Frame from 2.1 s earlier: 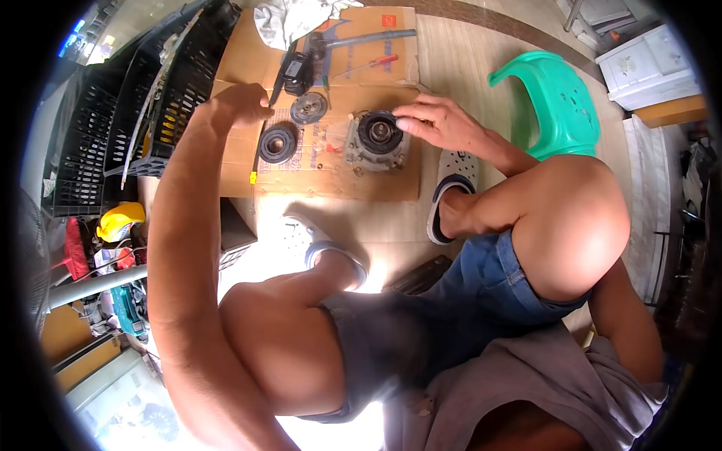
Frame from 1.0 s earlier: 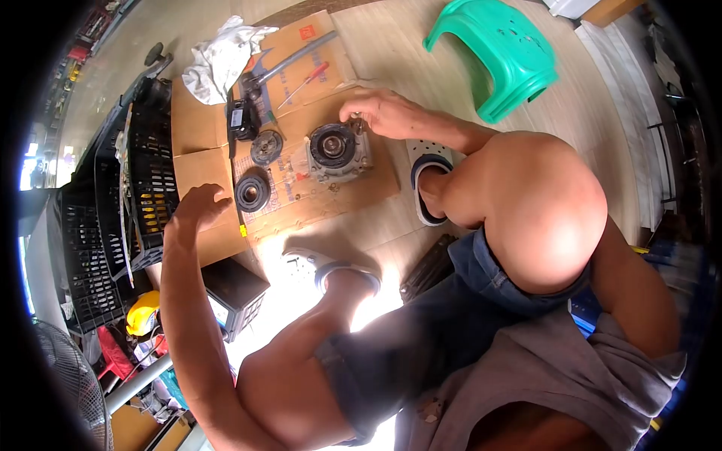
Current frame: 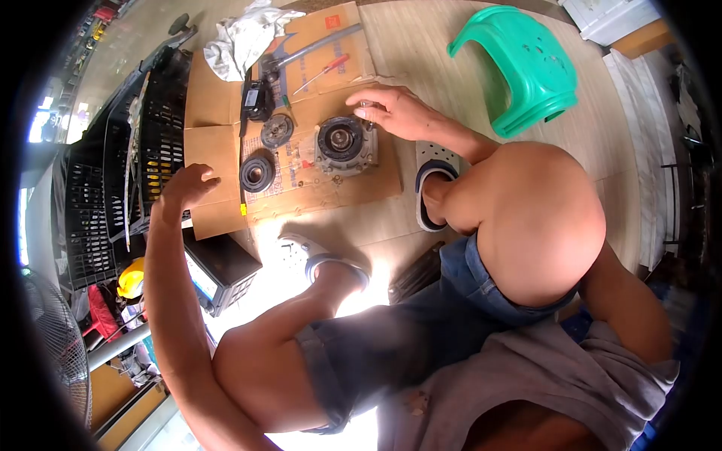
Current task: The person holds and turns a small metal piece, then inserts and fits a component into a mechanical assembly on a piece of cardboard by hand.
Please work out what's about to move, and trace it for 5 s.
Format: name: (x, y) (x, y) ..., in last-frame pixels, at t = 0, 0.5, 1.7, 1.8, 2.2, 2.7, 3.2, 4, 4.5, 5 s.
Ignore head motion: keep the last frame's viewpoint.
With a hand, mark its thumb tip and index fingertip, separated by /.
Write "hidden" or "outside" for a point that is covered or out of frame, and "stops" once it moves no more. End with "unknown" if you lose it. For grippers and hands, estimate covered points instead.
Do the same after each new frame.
left hand: (217, 182)/(207, 173) (213, 198)/(204, 190) (214, 189)/(205, 179) (214, 189)/(205, 179) (216, 188)/(207, 179) stops
right hand: (358, 108)/(352, 101) (371, 83)/(357, 91) (361, 99)/(356, 97) (370, 84)/(357, 86) (359, 101)/(360, 104) (371, 86)/(359, 94) (370, 87)/(359, 90) (365, 95)/(354, 98) (366, 92)/(352, 92) (357, 108)/(360, 111)

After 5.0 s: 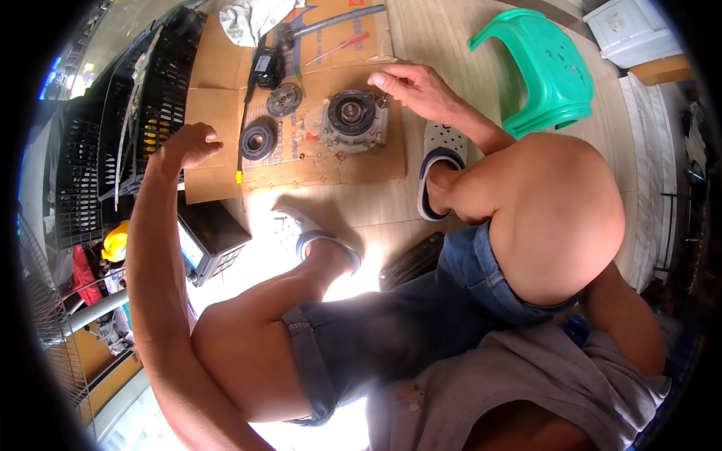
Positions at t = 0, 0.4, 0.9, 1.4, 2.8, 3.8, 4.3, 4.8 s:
small metal socket wrench: (385, 94) (387, 87) (382, 96) (386, 89) (393, 91) (383, 117) (376, 116) (374, 131)
right hand: (377, 80)/(378, 84) (394, 61)/(378, 64) (376, 82)/(370, 81) (385, 66)/(372, 70) (386, 67)/(380, 68) (376, 99)/(385, 115) (374, 124)/(364, 119) (395, 129)/(384, 137)

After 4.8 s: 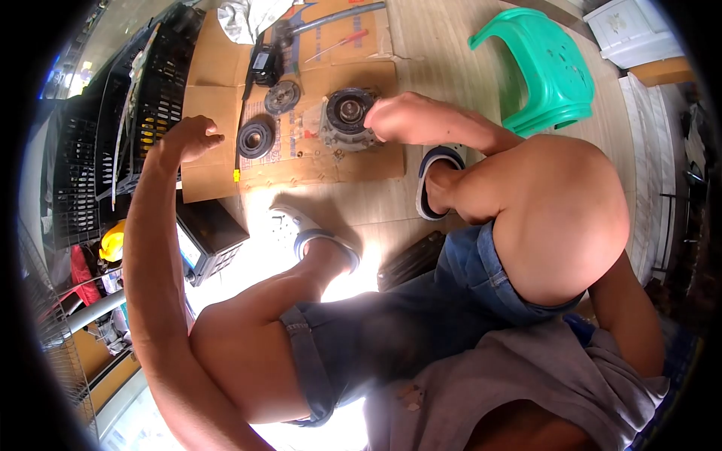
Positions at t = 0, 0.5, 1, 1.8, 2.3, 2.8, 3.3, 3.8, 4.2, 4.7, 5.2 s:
small metal socket wrench: (373, 130) (381, 118) (376, 120) (383, 120) (379, 118) (378, 126) (381, 123) (381, 113) (378, 125) (378, 115) (384, 122)
right hand: (395, 128)/(384, 136) (384, 111)/(364, 107) (381, 121)/(362, 118) (378, 101)/(365, 108) (381, 98)/(365, 103) (372, 117)/(366, 120) (377, 102)/(365, 109) (382, 92)/(365, 96) (374, 114)/(364, 112) (382, 91)/(364, 92) (373, 100)/(368, 106)

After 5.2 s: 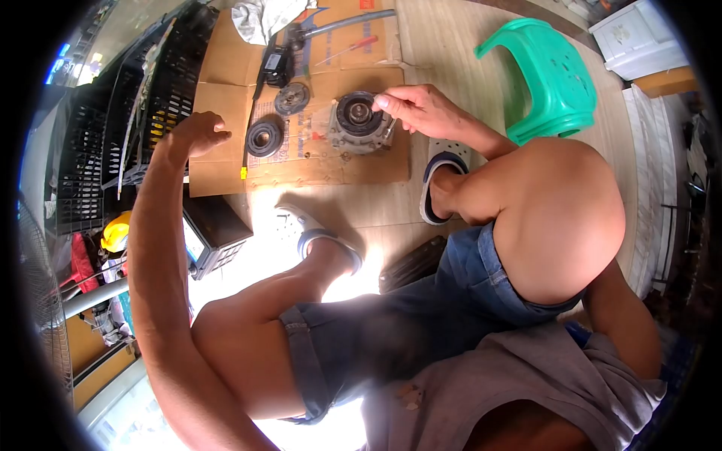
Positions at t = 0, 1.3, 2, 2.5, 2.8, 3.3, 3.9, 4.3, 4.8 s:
small metal socket wrench: (391, 124) (388, 119) (385, 124) (387, 119) (381, 128) (386, 126) (383, 121) (377, 128) (374, 129)
right hand: (382, 102)/(377, 108) (388, 96)/(377, 107) (390, 93)/(378, 105) (395, 85)/(376, 92) (384, 107)/(375, 112) (390, 98)/(377, 102) (382, 110)/(374, 105) (373, 124)/(369, 121) (370, 126)/(361, 120)

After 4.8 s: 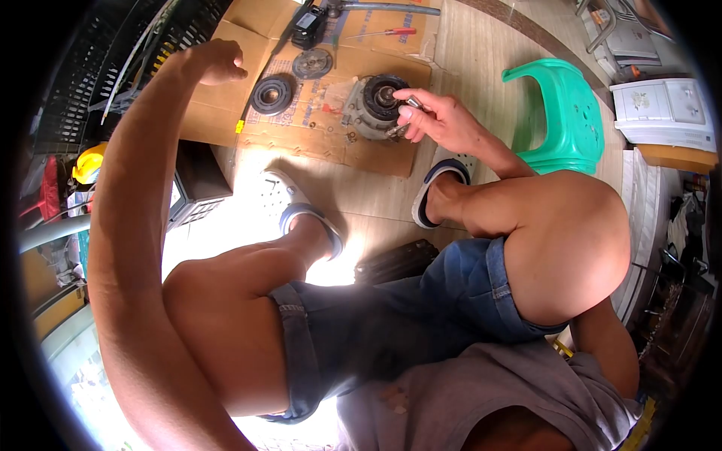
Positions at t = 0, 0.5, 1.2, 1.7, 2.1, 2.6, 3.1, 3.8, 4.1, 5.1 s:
right hand: (406, 112)/(395, 103) (421, 124)/(393, 121) (410, 104)/(392, 107) (410, 112)/(397, 111) (416, 96)/(397, 106) (429, 82)/(402, 86) (413, 98)/(394, 99) (411, 98)/(393, 98) (423, 84)/(401, 92) unknown

